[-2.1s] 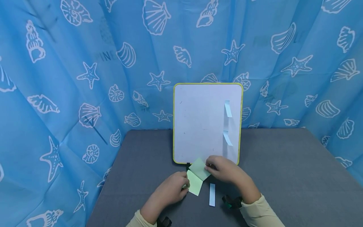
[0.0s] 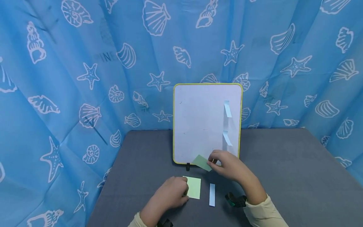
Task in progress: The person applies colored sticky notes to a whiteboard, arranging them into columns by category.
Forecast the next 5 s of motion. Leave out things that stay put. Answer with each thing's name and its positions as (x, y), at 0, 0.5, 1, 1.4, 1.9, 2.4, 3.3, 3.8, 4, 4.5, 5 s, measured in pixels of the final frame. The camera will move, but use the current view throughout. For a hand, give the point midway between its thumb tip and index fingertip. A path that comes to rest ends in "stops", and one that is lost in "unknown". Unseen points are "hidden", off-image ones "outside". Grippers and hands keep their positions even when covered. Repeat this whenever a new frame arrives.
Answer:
green sticky note: (202, 163) (198, 160) (200, 146) (201, 132) (201, 115) (195, 103) (195, 106) (196, 109) (196, 110) (196, 112) (195, 112)
left hand: (189, 198) (195, 194) (196, 175) (195, 164) (195, 140) (195, 123) (195, 112) (196, 111) (194, 111) (193, 115) (193, 116)
right hand: (211, 165) (207, 163) (210, 148) (212, 134) (211, 117) (205, 105) (203, 111) (202, 116) (202, 117) (201, 118) (199, 120)

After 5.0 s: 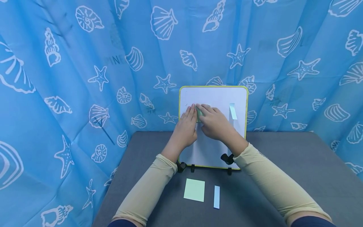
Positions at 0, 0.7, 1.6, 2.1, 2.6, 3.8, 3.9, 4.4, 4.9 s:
left hand: (198, 117) (198, 117) (198, 132) (199, 158) (199, 176) (196, 194) (197, 194) (197, 188) (195, 186)
right hand: (205, 122) (215, 124) (209, 144) (205, 166) (203, 180) (200, 193) (201, 193) (201, 191) (201, 188)

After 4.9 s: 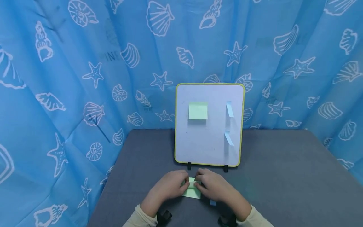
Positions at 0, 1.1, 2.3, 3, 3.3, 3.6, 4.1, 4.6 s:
left hand: (192, 184) (191, 185) (192, 183) (191, 195) stops
right hand: (198, 186) (198, 185) (200, 182) (200, 182) (201, 181) stops

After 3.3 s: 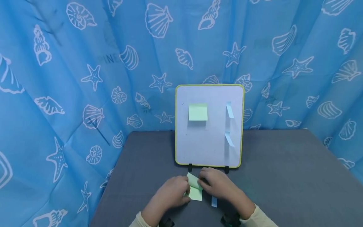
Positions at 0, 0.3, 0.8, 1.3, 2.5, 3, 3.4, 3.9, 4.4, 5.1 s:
right hand: (202, 183) (202, 182) (203, 181) (204, 181) (205, 180) (206, 179) stops

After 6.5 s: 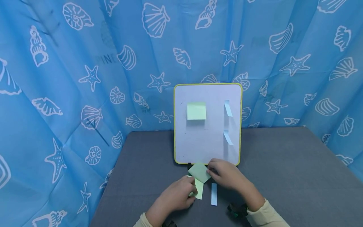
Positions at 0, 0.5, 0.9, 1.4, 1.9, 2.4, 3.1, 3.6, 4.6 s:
green sticky note: (200, 172) (201, 170) (202, 169) (204, 165) (204, 165) (203, 164) (204, 165) (199, 157) (196, 134)
right hand: (211, 173) (213, 171) (214, 170) (214, 168) (214, 168) (214, 167) (213, 167) (209, 160) (206, 137)

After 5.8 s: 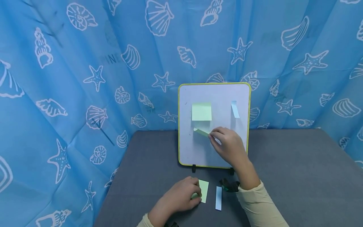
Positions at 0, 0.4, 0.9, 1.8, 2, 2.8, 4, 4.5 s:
left hand: (205, 199) (206, 197) (208, 171) (204, 140) (203, 140) (203, 143) stops
right hand: (213, 137) (211, 141) (210, 143) (208, 148) (208, 147) (205, 140) (204, 140) (207, 141)

